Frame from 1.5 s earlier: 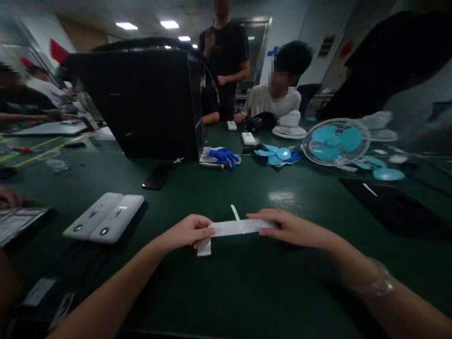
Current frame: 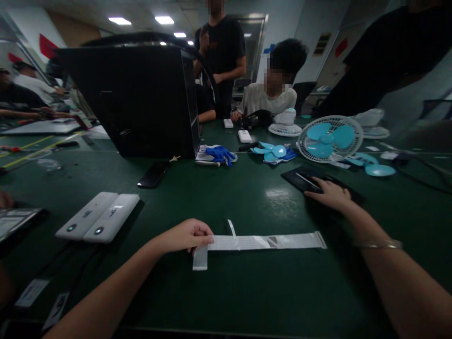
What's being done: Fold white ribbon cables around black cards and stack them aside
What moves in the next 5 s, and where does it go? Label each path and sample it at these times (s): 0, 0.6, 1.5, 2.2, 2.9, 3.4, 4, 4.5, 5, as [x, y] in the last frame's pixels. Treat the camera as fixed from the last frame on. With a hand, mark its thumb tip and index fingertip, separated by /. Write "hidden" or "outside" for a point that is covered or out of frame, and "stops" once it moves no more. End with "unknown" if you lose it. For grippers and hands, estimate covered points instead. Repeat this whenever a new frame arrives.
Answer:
white ribbon cable: [258, 242] [257, 250] [247, 223] [248, 223] [247, 223] [247, 224] [252, 219] [282, 196] [346, 190]
glossy black card: [321, 186] [235, 208] [230, 212] [230, 212] [230, 212] [230, 212] [235, 208] [281, 190] [358, 190]
left hand: [214, 242]/[214, 244] [214, 254]/[210, 257] [213, 226]/[213, 222] [212, 227]/[209, 226] [208, 233]/[202, 228] [207, 235]/[201, 230] [202, 216]/[197, 226] stops
right hand: [305, 189]/[313, 178] [245, 237]/[231, 209] [245, 229]/[233, 224] [242, 233]/[231, 227] [243, 237]/[233, 227] [242, 241]/[228, 210] [248, 232]/[235, 201] [280, 202]/[280, 182] [343, 191]/[362, 191]

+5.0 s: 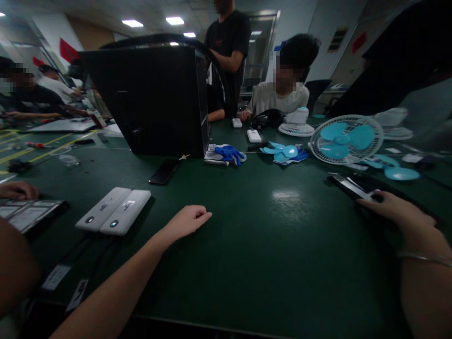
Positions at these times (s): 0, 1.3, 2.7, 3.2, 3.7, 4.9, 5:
white ribbon cable: [364, 194] [392, 196] [268, 232] [271, 239] [271, 239] [267, 250] [266, 248]
glossy black card: [378, 195] [407, 198] [402, 202] [409, 205] [410, 207] [236, 213] [237, 212]
left hand: [212, 214]/[203, 224] [204, 209]/[209, 211] [221, 235]/[220, 231] [222, 234]/[224, 232] [222, 234]/[223, 234] [224, 249]/[222, 248] [223, 245]/[222, 245]
right hand: [361, 195]/[381, 196] [384, 201]/[398, 205] [353, 186]/[371, 185] [382, 193]/[396, 199] [376, 194]/[402, 201] [248, 240]/[236, 218] [248, 239]/[235, 216]

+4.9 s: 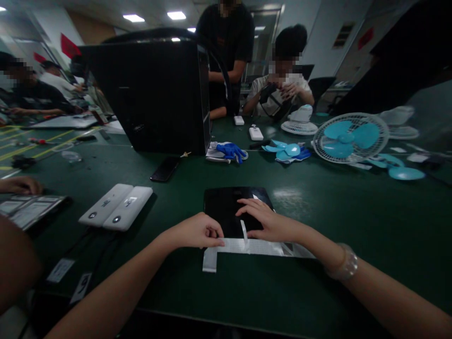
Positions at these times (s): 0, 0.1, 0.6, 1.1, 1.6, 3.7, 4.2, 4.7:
white ribbon cable: [268, 248] [267, 246] [256, 222] [257, 221] [254, 221] [405, 200] [367, 188] [328, 174]
glossy black card: [238, 211] [239, 210] [239, 209] [239, 209] [239, 209] [431, 212] [436, 213] [436, 213]
left hand: [225, 246]/[223, 245] [225, 242]/[224, 242] [222, 218]/[222, 221] [220, 221]/[219, 217] [217, 213]/[211, 214] [206, 213]/[205, 219] [207, 213]/[206, 217] [209, 201]/[211, 207]
right hand: [249, 237]/[238, 216] [250, 237]/[237, 213] [254, 230]/[240, 206] [253, 225]/[240, 221] [251, 233]/[237, 227] [393, 199]/[422, 206] unknown

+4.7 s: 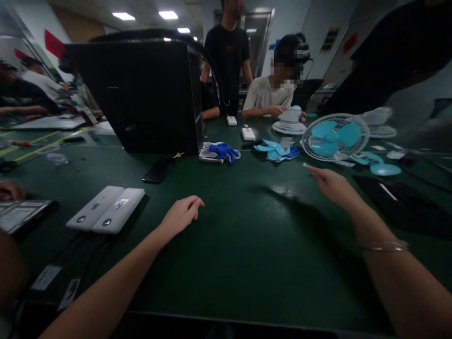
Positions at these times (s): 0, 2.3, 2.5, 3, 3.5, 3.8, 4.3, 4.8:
white ribbon cable: [314, 171] [262, 239] [262, 240] [260, 249] [248, 220] stops
glossy black card: [404, 204] [297, 184] [260, 189] [230, 211] stops
left hand: [201, 200]/[204, 206] [215, 242]/[207, 241] [214, 246]/[207, 244] [216, 240]/[211, 239] [215, 223]/[210, 227] [213, 221]/[204, 228] [212, 222]/[200, 226] [207, 209]/[198, 222]
right hand: [313, 175]/[307, 167] [285, 191]/[295, 176] [260, 206]/[257, 184] [245, 238]/[229, 210] [248, 230]/[234, 219] [246, 228]/[233, 224] [242, 234]/[232, 226] [243, 236]/[232, 228]

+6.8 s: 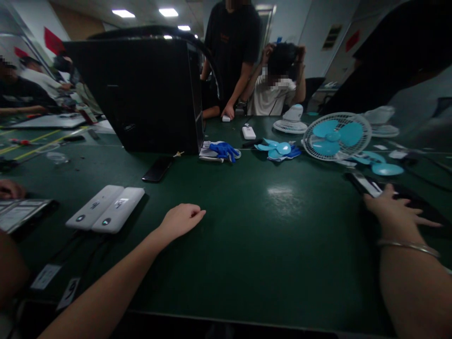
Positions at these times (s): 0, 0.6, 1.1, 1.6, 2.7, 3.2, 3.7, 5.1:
white ribbon cable: [373, 191] [361, 186] [351, 183] [260, 207] [263, 233] [261, 241] [259, 247] [248, 220]
glossy black card: [395, 199] [407, 205] [407, 205] [407, 205] [395, 199] [316, 185] [235, 209] [232, 208]
left hand: [205, 212]/[197, 223] [205, 212]/[197, 223] [206, 211]/[197, 222] [205, 201]/[213, 200] [215, 230]/[217, 230] [214, 237]/[214, 234] [213, 241]/[213, 238] [212, 217]/[210, 216]

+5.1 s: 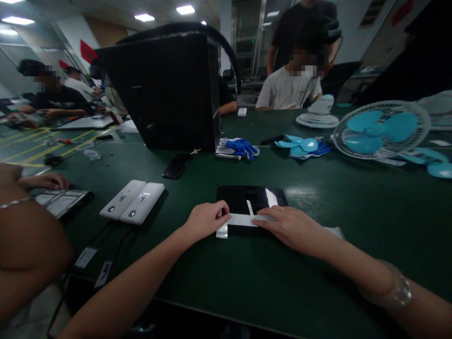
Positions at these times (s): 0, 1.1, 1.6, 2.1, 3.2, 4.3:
white ribbon cable: [268, 222] [274, 224] [274, 223] [273, 222] [274, 221] [434, 195]
glossy black card: [252, 209] [252, 209] [252, 209] [252, 209] [253, 207] [440, 198]
left hand: [230, 217]/[228, 215] [218, 200]/[213, 208] [216, 205]/[211, 212] [215, 205]/[211, 212] [215, 205]/[211, 211] [216, 209]/[211, 214]
right hand: [269, 228]/[252, 223] [266, 235]/[255, 228] [266, 237]/[254, 205] [265, 238]/[253, 205] [267, 234]/[254, 200] [417, 191]/outside

